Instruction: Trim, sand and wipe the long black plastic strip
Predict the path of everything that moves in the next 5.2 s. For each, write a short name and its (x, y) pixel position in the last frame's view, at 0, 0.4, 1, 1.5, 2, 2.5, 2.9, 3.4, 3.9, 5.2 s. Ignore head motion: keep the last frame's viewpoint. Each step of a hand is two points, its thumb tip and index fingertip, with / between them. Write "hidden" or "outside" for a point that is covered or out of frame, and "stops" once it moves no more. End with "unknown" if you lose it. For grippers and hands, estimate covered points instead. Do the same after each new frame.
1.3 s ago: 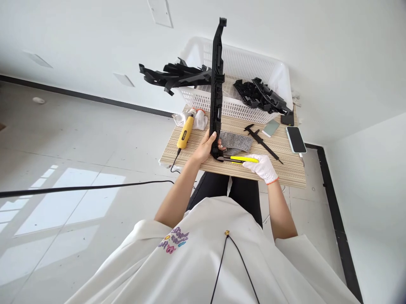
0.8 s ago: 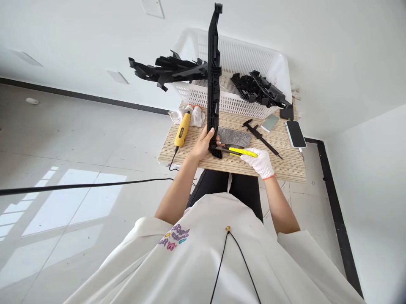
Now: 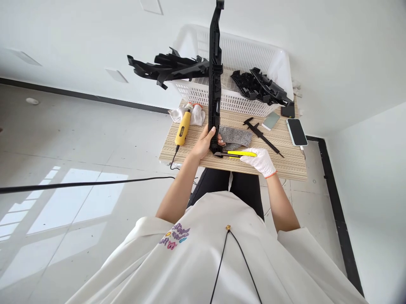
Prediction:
long black plastic strip: (215, 80) (216, 81) (216, 81) (221, 85) (223, 100) (225, 106) (224, 107) (221, 106) (220, 110) (221, 114)
left hand: (217, 127)/(217, 127) (217, 127)/(217, 127) (217, 127)/(217, 127) (217, 129)/(220, 135) (222, 135)/(227, 138) (221, 136)/(221, 128) (222, 138)/(224, 130) (220, 138)/(221, 128) (220, 137)/(222, 129) (217, 135)/(219, 130)

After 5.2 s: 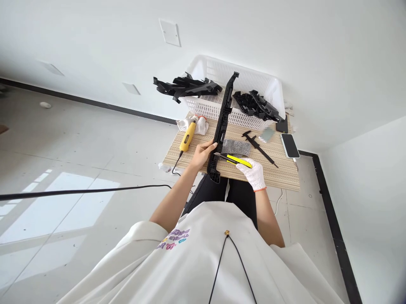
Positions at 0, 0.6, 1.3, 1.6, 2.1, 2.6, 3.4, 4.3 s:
long black plastic strip: (223, 126) (226, 130) (225, 130) (225, 137) (227, 143) (226, 150) (227, 149) (227, 158)
yellow utility knife: (236, 160) (232, 163) (231, 163) (229, 166) (245, 159) stops
left hand: (218, 144)/(220, 140) (219, 147)/(220, 142) (218, 147)/(219, 141) (222, 148)/(225, 141) (231, 147)/(232, 147) (232, 149)/(228, 153) (232, 142)/(232, 143) (230, 152)/(230, 149)
right hand: (236, 165)/(237, 161) (232, 168)/(234, 162) (232, 168)/(233, 163) (230, 170)/(231, 167) (246, 162)/(243, 161) (245, 166)/(245, 162) stops

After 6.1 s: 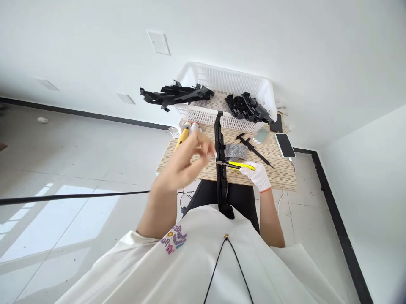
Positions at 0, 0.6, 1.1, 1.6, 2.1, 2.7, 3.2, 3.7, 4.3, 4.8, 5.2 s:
yellow utility knife: (239, 165) (241, 163) (241, 166) (241, 165) (236, 170) (233, 168) (233, 169) (233, 167) (238, 155) (238, 142) (238, 138)
left hand: (211, 156)/(210, 158) (229, 146)/(229, 137) (228, 151)/(231, 142) (226, 154)/(228, 140) (222, 159)/(224, 140) (220, 156)/(220, 139) (219, 156)/(221, 143) (219, 153)/(224, 146) (221, 135)/(222, 122) (219, 125)/(217, 109) (223, 131)/(226, 122)
right hand: (240, 170)/(240, 166) (242, 168)/(242, 164) (242, 170)/(242, 166) (241, 171)/(241, 166) (238, 173)/(238, 169) (236, 171)/(235, 166) (235, 172)/(234, 167) (235, 171)/(235, 166) (241, 159)/(240, 156) (241, 147)/(242, 145) (240, 142)/(241, 140)

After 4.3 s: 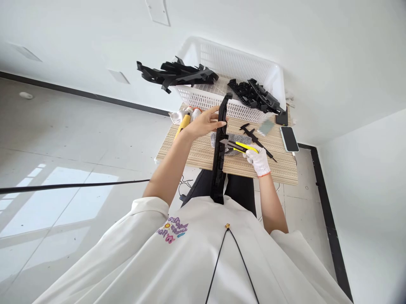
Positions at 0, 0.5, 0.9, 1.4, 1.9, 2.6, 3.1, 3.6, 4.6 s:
yellow utility knife: (242, 146) (243, 133) (243, 129) (243, 123) (242, 129) (240, 135) (245, 132) (240, 138) (240, 137)
left hand: (226, 124)/(227, 110) (224, 113)/(222, 95) (228, 120)/(231, 110) (228, 111)/(227, 107) (224, 100)/(227, 107) (225, 112)/(230, 116) (226, 115)/(229, 117) (226, 120)/(228, 118) (227, 125)/(229, 119)
right hand: (245, 151)/(243, 148) (246, 138)/(246, 136) (246, 133)/(246, 130) (244, 132)/(244, 128) unknown

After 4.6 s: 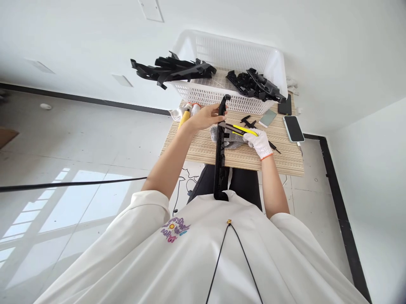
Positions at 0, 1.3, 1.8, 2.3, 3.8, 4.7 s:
long black plastic strip: (220, 149) (217, 147) (198, 156) (201, 157) (231, 173) (232, 170)

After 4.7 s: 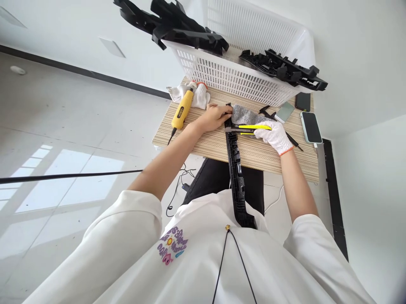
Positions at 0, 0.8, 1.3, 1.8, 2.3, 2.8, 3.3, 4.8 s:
long black plastic strip: (235, 167) (235, 166) (234, 165) (233, 163) (236, 158) (236, 153) (235, 152) (233, 154)
yellow utility knife: (250, 128) (250, 129) (253, 123) (255, 122) (257, 133) (259, 131) (264, 125) (254, 141)
left hand: (229, 116)/(234, 114) (230, 118)/(233, 117) (223, 115)/(234, 114) (226, 114)/(234, 105) (236, 127)/(233, 102) (233, 119)/(234, 118) (235, 130)/(235, 118) (236, 124)/(237, 122)
right hand: (252, 130)/(254, 128) (253, 131)/(253, 128) (256, 127)/(258, 126) (258, 126)/(259, 126) (262, 137)/(261, 134) (262, 135)/(264, 131) (265, 137)/(265, 130) (259, 143)/(259, 139)

